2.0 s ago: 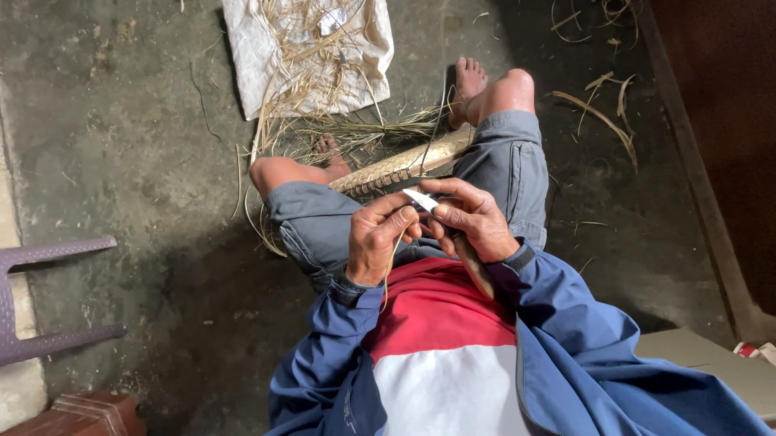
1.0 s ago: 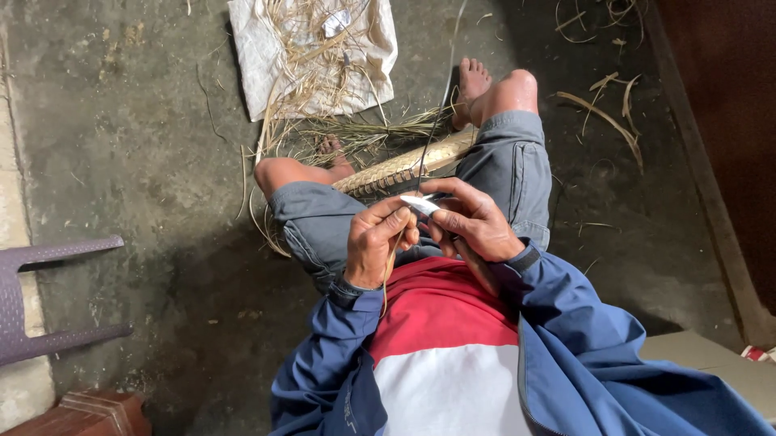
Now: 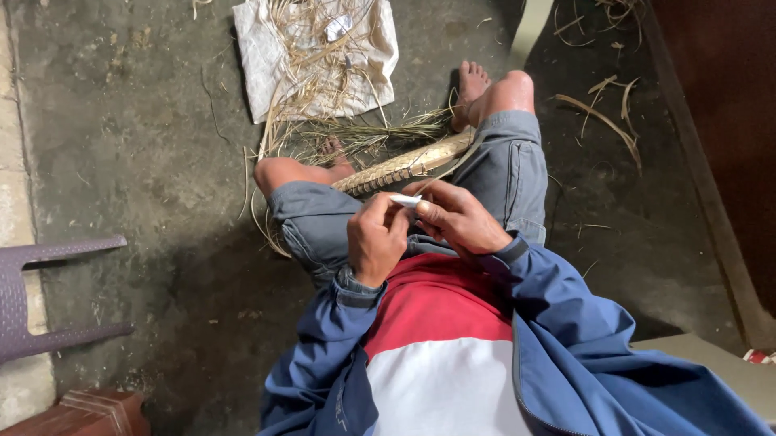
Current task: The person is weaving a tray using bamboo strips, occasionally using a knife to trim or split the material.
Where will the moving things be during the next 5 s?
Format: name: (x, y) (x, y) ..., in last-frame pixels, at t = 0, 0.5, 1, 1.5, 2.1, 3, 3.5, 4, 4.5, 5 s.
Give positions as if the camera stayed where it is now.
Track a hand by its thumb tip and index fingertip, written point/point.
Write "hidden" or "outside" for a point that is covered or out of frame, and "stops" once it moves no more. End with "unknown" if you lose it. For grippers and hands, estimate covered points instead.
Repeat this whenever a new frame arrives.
knife with wooden handle: (443, 225) (447, 222) (434, 221) (464, 206) (473, 201) (441, 212) (407, 221) (413, 222) (422, 215) (434, 206)
long thin bamboo strip: (424, 185) (399, 169) (408, 198) (407, 197) (367, 183) (251, 214) (367, 199) (377, 197) (383, 197) (358, 204)
left hand: (404, 207)/(404, 200) (376, 186)/(369, 184) (412, 207)/(405, 209) (373, 229)/(366, 239) (267, 219)/(266, 229) (69, 222)/(77, 226) (370, 201)/(367, 198) (379, 199)/(379, 203) (365, 202)/(363, 209) (278, 241)/(275, 250)
right hand: (417, 203)/(404, 194) (425, 203)/(416, 204) (408, 196)/(403, 203) (445, 164)/(429, 169) (471, 142)/(440, 142) (425, 169)/(408, 176) (384, 190)/(376, 193) (386, 188)/(376, 190) (397, 178)/(385, 176) (416, 163)/(399, 155)

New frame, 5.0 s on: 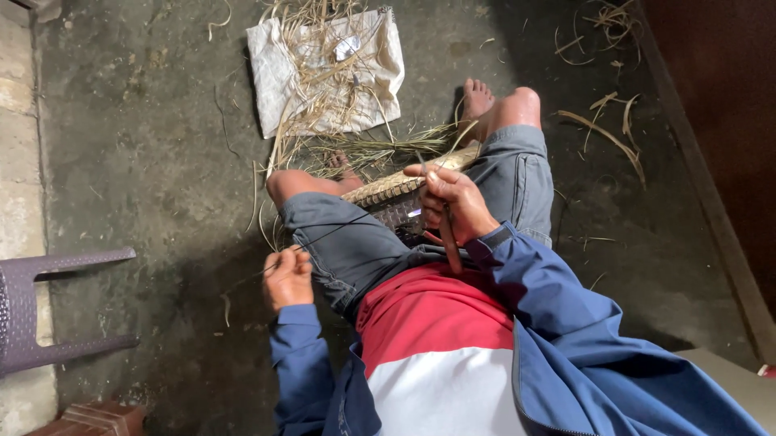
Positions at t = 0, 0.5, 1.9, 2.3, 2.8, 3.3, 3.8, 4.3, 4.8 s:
knife with wooden handle: (444, 216) (436, 216) (448, 223) (447, 220) (439, 228) (435, 234) (465, 222) (461, 215) (465, 212)
long thin bamboo strip: (370, 214) (384, 209) (383, 217) (386, 215) (411, 207) (406, 206) (406, 219) (408, 213) (421, 215)
left hand: (290, 250)/(287, 259) (303, 250)/(315, 248) (309, 252)/(312, 259) (309, 246)/(317, 233) (404, 205)/(408, 202) (385, 216)/(389, 215) (339, 232)/(342, 235) (360, 220)/(365, 223) (402, 238)/(413, 247)
right hand: (427, 175)/(410, 167) (426, 174)/(410, 168) (435, 178)/(420, 165) (436, 176)/(423, 161) (424, 187)/(412, 175) (417, 194)/(407, 183) (453, 173)/(440, 163) (439, 180)/(434, 179) (445, 183)/(447, 187)

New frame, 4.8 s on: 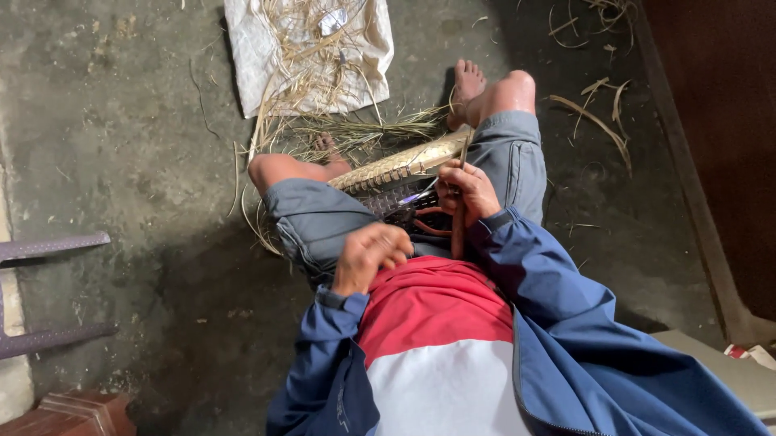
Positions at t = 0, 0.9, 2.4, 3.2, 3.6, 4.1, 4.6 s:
knife with wooden handle: (460, 200) (463, 203) (456, 227) (453, 230) (455, 227) (472, 215) (455, 230)
long thin bamboo strip: (415, 203) (413, 170) (405, 227) stops
left hand: (396, 228)/(407, 237) (406, 188)/(411, 180) (411, 211)/(419, 196) (412, 212)/(414, 198) stops
right hand: (440, 170)/(441, 174) (466, 156)/(436, 155) (436, 207)/(422, 191) (433, 214)/(417, 185) (434, 209)/(420, 190) (453, 195)/(434, 172) (434, 213)/(418, 191)

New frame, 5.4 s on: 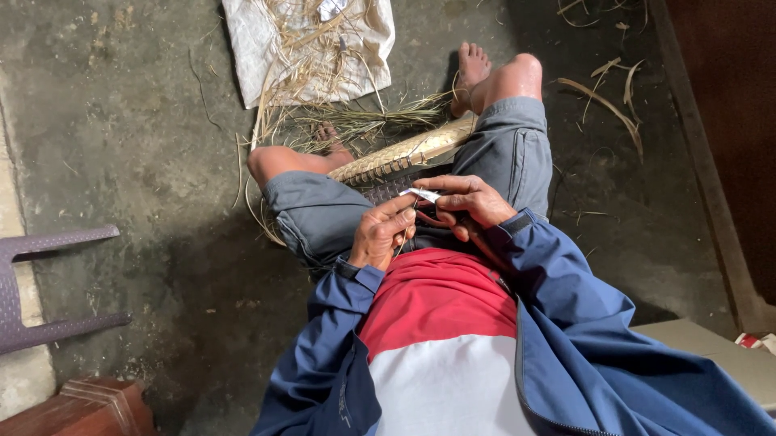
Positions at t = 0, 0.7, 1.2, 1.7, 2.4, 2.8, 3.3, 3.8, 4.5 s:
knife with wooden handle: (457, 219) (477, 211) (465, 223) (463, 223) (448, 208) (432, 209) stops
long thin bamboo strip: (406, 223) (408, 222) (408, 223) (407, 227) (321, 232) (327, 206) (327, 204) (340, 203) (345, 203)
left hand: (413, 213)/(413, 197) (411, 211)/(414, 192) (410, 210)/(413, 191) (413, 213)/(418, 198) (320, 205)/(320, 203) (330, 204)/(328, 203) (331, 205)/(329, 205) (340, 207)/(337, 204) (346, 208)/(344, 206)
right hand: (440, 201)/(419, 185) (456, 186)/(434, 164) (444, 206)/(422, 182) (442, 205)/(422, 192) (417, 195)/(403, 156) (423, 223)/(408, 211) (414, 215)/(411, 216) (413, 212)/(413, 216) (408, 215)/(405, 216)

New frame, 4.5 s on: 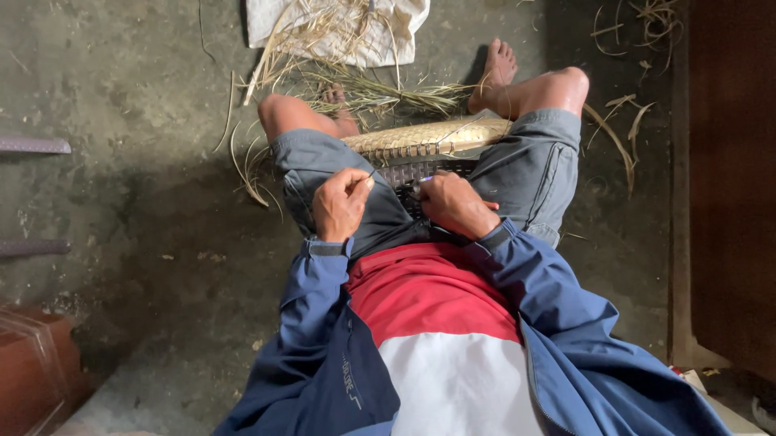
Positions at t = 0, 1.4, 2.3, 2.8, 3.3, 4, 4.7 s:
long thin bamboo strip: (370, 177) (444, 126) (447, 127) (447, 126) (447, 126) (452, 125) (447, 131)
left hand: (369, 183)/(368, 180) (418, 136)/(421, 142) (424, 139)/(422, 148) (428, 138)/(424, 147) (434, 136)/(426, 144) (435, 132)/(431, 143) (436, 139)/(432, 141)
right hand: (428, 204)/(423, 204) (457, 113)/(456, 113) (456, 114)/(457, 115) (458, 115)/(458, 115) (458, 114)/(458, 114) (465, 116)/(464, 114) (454, 131)/(455, 128)

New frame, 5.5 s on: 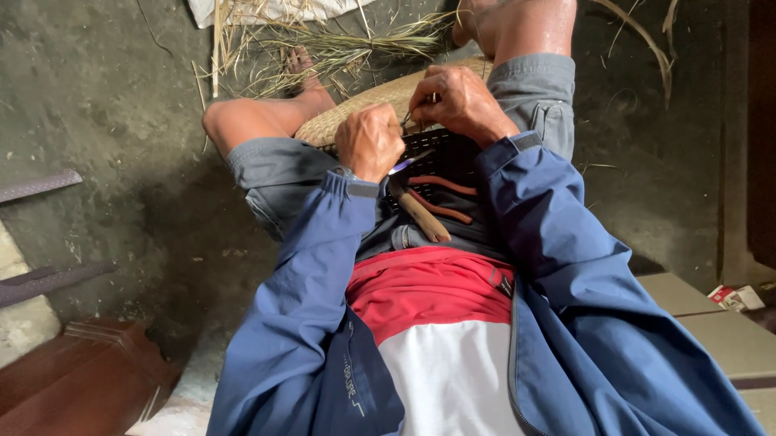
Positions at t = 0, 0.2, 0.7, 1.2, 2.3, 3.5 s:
long thin bamboo strip: (406, 117) (407, 121) (400, 126) (398, 128) (414, 100) (405, 112)
woven bamboo tray: (390, 105) (390, 104) (386, 106) (382, 109) (376, 108) (375, 111)
right hand: (415, 116)/(412, 111) (414, 125)/(410, 115) (410, 108)/(416, 118) (405, 120)/(406, 120) (424, 68)/(427, 64) (405, 57)/(401, 84)

